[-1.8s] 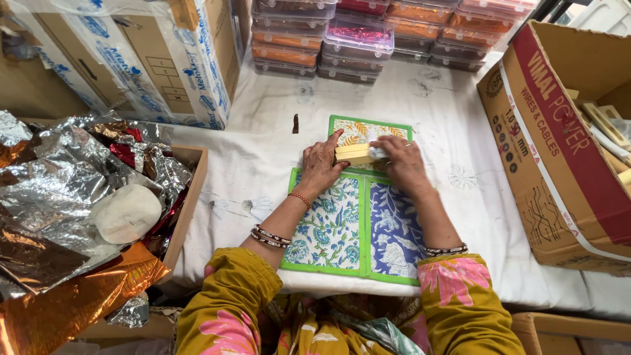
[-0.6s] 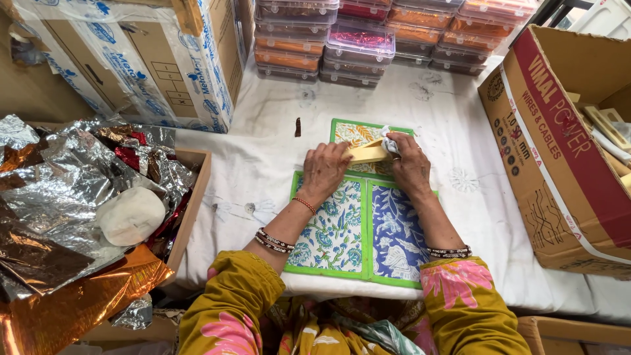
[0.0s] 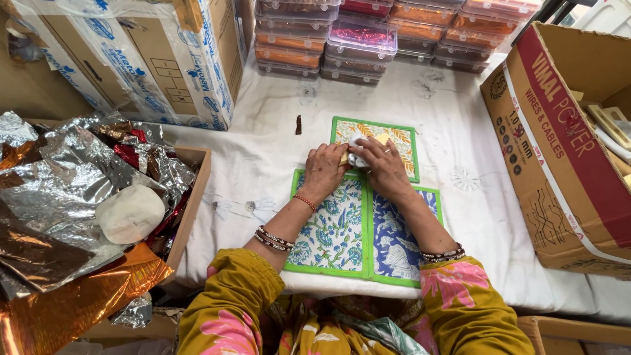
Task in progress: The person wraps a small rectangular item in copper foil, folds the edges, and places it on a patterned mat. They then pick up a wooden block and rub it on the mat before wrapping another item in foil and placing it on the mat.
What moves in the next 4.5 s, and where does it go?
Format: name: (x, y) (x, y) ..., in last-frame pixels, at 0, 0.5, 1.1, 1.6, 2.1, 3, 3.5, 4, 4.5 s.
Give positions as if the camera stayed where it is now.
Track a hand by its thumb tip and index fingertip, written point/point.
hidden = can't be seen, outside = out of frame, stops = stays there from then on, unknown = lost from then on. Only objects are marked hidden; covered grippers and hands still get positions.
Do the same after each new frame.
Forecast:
white wiping cloth: (357, 155) (388, 136) (402, 141) (381, 147) (432, 152) (437, 157) stops
copper foil sheet with silver back: (35, 248) (35, 248) (35, 248) (35, 248) (35, 248) (35, 248) (35, 248) outside outside
left hand: (349, 166)/(347, 145) (354, 165)/(352, 154) (351, 165)/(340, 146) (349, 167)/(343, 147) (345, 164)/(344, 143) (342, 172)/(344, 160) (112, 174)/(98, 149) (53, 185)/(55, 183) (26, 168)/(30, 166)
right hand: (368, 168)/(351, 147) (387, 143)/(387, 127) (410, 153)/(404, 129) (384, 161)/(377, 143) (383, 151)/(390, 129) (371, 156)/(375, 139) stops

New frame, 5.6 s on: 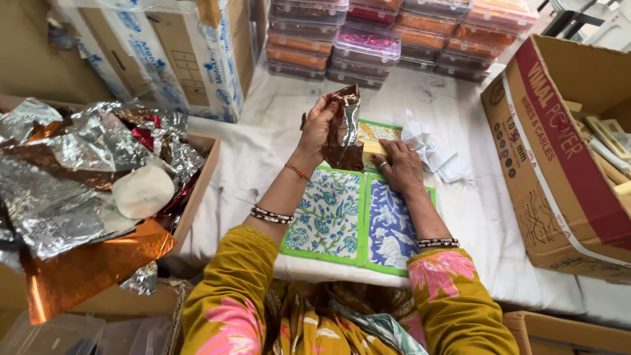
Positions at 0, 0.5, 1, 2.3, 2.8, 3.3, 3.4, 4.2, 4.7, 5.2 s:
pale yellow wooden block: (373, 148) (365, 148) (404, 139) (413, 142) (413, 142) (413, 142) (413, 142) (408, 140) (406, 139) (426, 117)
copper foil sheet with silver back: (343, 128) (331, 144) (348, 135) (354, 147) (355, 148) (360, 139) (363, 142) (381, 123) (356, 120) (367, 132)
left hand: (336, 101)/(340, 96) (313, 120)/(315, 118) (327, 119)/(339, 114) (399, 270)/(469, 265) unknown
right hand: (375, 157)/(382, 140) (375, 157)/(382, 140) (406, 153)/(424, 146) (390, 143)/(394, 154) (389, 141)/(393, 155) (392, 143)/(396, 153) (394, 143)/(396, 151) (419, 138)/(418, 145) (407, 153)/(422, 138) (424, 132)/(441, 124)

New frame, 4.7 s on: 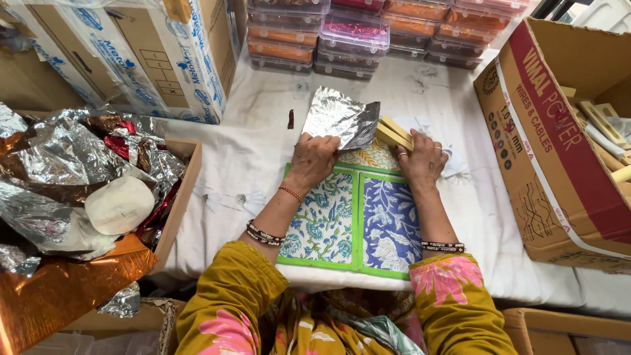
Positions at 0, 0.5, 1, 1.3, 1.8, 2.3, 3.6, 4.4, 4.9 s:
pale yellow wooden block: (395, 133) (415, 110) (358, 145) (357, 156) (366, 155) (350, 153) (353, 146) hidden hidden
white wiping cloth: (454, 161) (454, 161) (454, 161) (454, 161) (430, 130) (443, 143) stops
copper foil sheet with silver back: (341, 119) (354, 131) (351, 121) (360, 139) (364, 141) (359, 120) (363, 135) (359, 124) (358, 138)
left hand: (335, 150)/(334, 148) (366, 187)/(365, 159) (362, 180)/(356, 171) (345, 155)/(343, 148) (341, 162)/(346, 143) (329, 154)/(336, 144) (338, 152)/(337, 147) (338, 138)/(338, 134) (342, 160)/(342, 142)
right hand: (398, 147)/(412, 131) (414, 126)/(431, 117) (371, 155)/(371, 140) (367, 157)/(366, 143) (435, 139)/(457, 130) (367, 159)/(363, 138) (366, 162)/(364, 142) (374, 147)/(374, 145) (380, 144)/(382, 139)

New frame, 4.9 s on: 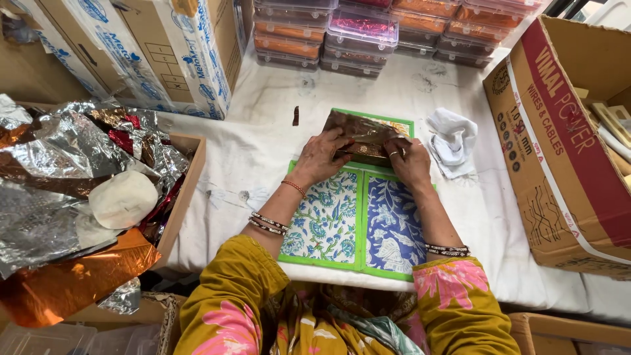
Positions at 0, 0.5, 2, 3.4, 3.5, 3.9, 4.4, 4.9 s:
left hand: (349, 159)/(349, 140) (345, 156)/(351, 141) (341, 156)/(339, 139) (344, 148)/(339, 138) (344, 159)/(339, 140) (339, 155)/(340, 138) (338, 148)/(333, 142) (340, 160)/(340, 145)
right hand: (388, 144)/(390, 138) (374, 158)/(371, 144) (400, 138)/(403, 137) (393, 141)/(391, 148) (396, 140)/(392, 144) (384, 157)/(384, 144) (385, 150)/(385, 149) (384, 153)/(390, 141)

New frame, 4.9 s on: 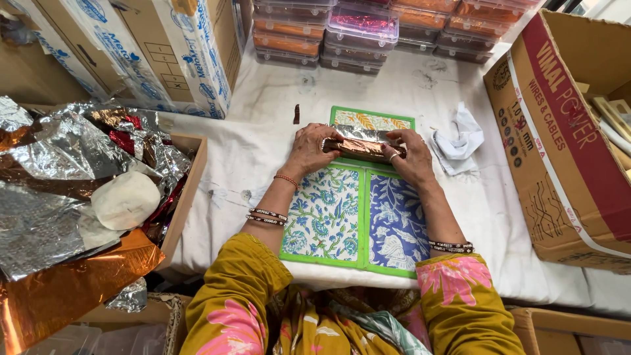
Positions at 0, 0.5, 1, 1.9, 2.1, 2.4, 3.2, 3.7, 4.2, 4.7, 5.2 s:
left hand: (341, 157)/(340, 142) (341, 148)/(339, 138) (341, 141)/(340, 132) (337, 144)/(333, 139) (339, 142)/(337, 133) (341, 155)/(338, 139) (340, 144)/(339, 133) (340, 150)/(340, 132) (339, 147)/(337, 139) (339, 153)/(343, 138) (335, 144)/(338, 135)

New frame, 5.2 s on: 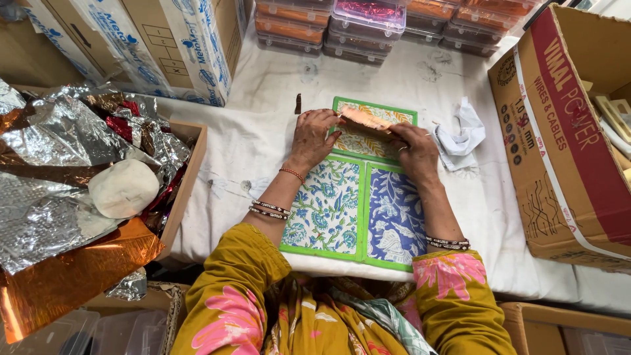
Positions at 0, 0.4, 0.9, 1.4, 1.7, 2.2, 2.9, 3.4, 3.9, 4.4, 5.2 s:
copper foil sheet with silver back: (369, 123) (422, 106) (504, 125) (489, 132) (501, 142) stops
left hand: (339, 133)/(342, 125) (343, 137)/(345, 128) (343, 141)/(346, 134) stops
right hand: (396, 143)/(392, 128) (432, 133)/(439, 116) (494, 146)/(507, 141) (476, 140)/(492, 135) (399, 138)/(407, 128) (394, 145)/(399, 135) (405, 142)/(411, 135) (404, 138)/(409, 132) (388, 159)/(396, 142) (461, 179)/(471, 151) (586, 199)/(580, 179)

